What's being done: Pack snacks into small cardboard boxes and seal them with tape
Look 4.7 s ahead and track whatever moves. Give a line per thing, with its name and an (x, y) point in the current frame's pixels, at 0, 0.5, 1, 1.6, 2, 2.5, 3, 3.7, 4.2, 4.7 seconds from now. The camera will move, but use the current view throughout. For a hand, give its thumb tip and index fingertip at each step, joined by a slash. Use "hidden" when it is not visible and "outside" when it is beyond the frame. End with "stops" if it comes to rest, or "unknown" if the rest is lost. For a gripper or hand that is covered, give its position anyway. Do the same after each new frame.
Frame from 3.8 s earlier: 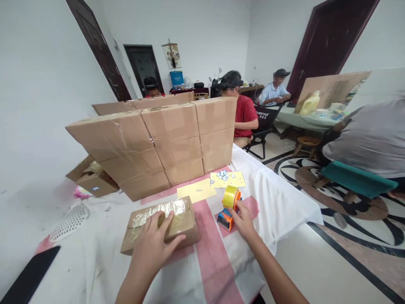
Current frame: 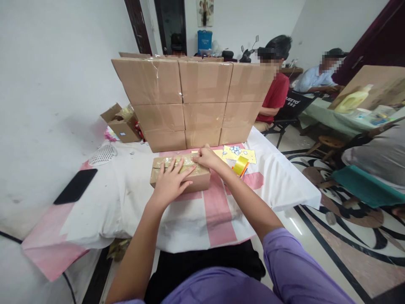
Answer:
small cardboard box with glossy taped top: (180, 173) (178, 174) (177, 171) (174, 169) (174, 169) (175, 169) (172, 169) (170, 167) (173, 172) (175, 171)
small blue-edged white label: hidden hidden (249, 150) (204, 166) (202, 168) (203, 168) (240, 145) (246, 152) stops
left hand: (191, 180)/(194, 167) (189, 185)/(197, 176) (189, 181)/(195, 172) (165, 182)/(176, 169) (167, 182)/(177, 168) (169, 182)/(178, 170) (164, 182)/(174, 167) (163, 181)/(171, 167) (179, 183)/(188, 174) (183, 183)/(191, 175)
right hand: (192, 159)/(198, 160) (241, 145)/(241, 147) (246, 150)/(245, 151) (205, 171)/(205, 161) (200, 172)/(202, 165) (201, 170)/(201, 171) (239, 143)/(241, 146) (247, 156)/(246, 155) stops

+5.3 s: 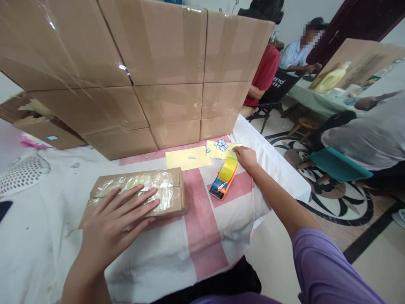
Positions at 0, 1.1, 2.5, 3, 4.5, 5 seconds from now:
small cardboard box with glossy taped top: (135, 197) (132, 198) (141, 194) (140, 193) (336, 191) (255, 122)
small blue-edged white label: hidden (213, 171) (183, 186) (184, 185) hidden hidden
right hand: (236, 151)/(234, 150) (214, 170)/(211, 170) (184, 196)/(179, 184) (186, 198)/(181, 188) (322, 204)/(353, 190) (249, 128)/(267, 119)

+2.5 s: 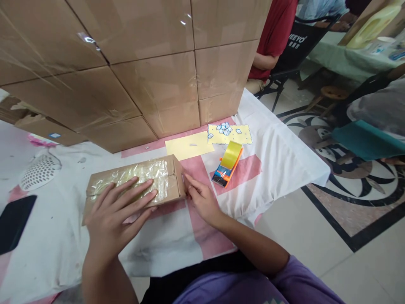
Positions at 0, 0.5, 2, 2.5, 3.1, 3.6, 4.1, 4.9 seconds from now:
small cardboard box with glossy taped top: (136, 187) (136, 186) (373, 179) (265, 96) (261, 87) (261, 87) (261, 87) hidden
small cardboard box with torn flaps: (42, 125) (42, 125) (42, 125) (42, 125) (42, 125) (39, 117) outside (55, 210)
right hand: (185, 186)/(179, 174) (186, 188)/(182, 177) (347, 191)/(393, 174) (257, 104)/(280, 91) (254, 184)/(253, 188) (255, 183)/(254, 185) (241, 186)/(241, 188) outside/(8, 216)

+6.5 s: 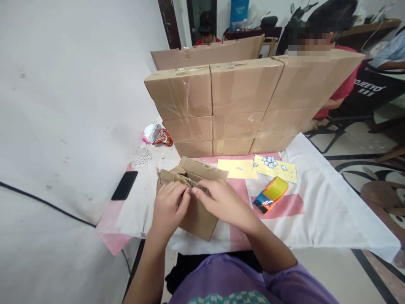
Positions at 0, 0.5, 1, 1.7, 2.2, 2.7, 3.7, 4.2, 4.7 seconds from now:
small cardboard box with torn flaps: (192, 196) (194, 194) (209, 199) (199, 199) (170, 206) (164, 182) (166, 173) (166, 173) (162, 183)
white, pale blue and pink packet: (151, 133) (151, 133) (151, 133) (151, 133) (151, 133) (151, 133) (136, 129) (128, 126) (159, 182)
left hand: (187, 189)/(189, 195) (192, 192)/(192, 201) (193, 194)/(190, 207) (183, 197)/(174, 210) (148, 193)/(148, 188) (158, 158)/(155, 164) unknown
right hand: (194, 189)/(198, 197) (196, 194)/(198, 196) (199, 200)/(202, 205) (190, 217)/(183, 196) (189, 226)/(186, 206) (200, 194)/(200, 180) (198, 206)/(196, 190) (195, 199)/(197, 184) (168, 193)/(150, 169)

